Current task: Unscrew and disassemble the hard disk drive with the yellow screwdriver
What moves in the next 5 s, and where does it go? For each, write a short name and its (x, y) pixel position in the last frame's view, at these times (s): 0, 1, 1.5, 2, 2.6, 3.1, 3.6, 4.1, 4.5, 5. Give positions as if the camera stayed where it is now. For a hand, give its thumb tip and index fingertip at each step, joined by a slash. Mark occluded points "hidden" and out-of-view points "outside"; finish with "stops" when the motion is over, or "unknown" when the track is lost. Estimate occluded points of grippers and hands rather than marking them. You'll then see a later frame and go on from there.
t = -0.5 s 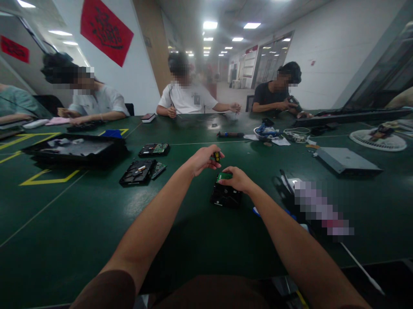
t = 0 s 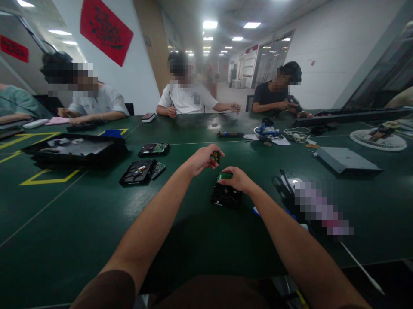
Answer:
left hand: (219, 148)/(223, 155) (224, 152)/(227, 162) (221, 150)/(225, 162) (220, 149)/(219, 158) (221, 149)/(224, 154) (222, 151)/(225, 158) (222, 149)/(222, 153) stops

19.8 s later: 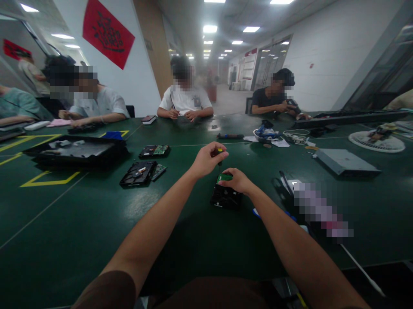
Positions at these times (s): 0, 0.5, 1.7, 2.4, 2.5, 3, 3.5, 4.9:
left hand: (227, 154)/(225, 150) (225, 150)/(227, 151) (222, 150)/(223, 154) (221, 148)/(223, 152) (222, 146)/(222, 153) (219, 142)/(221, 153) (227, 148)/(224, 153) (221, 149)/(223, 152)

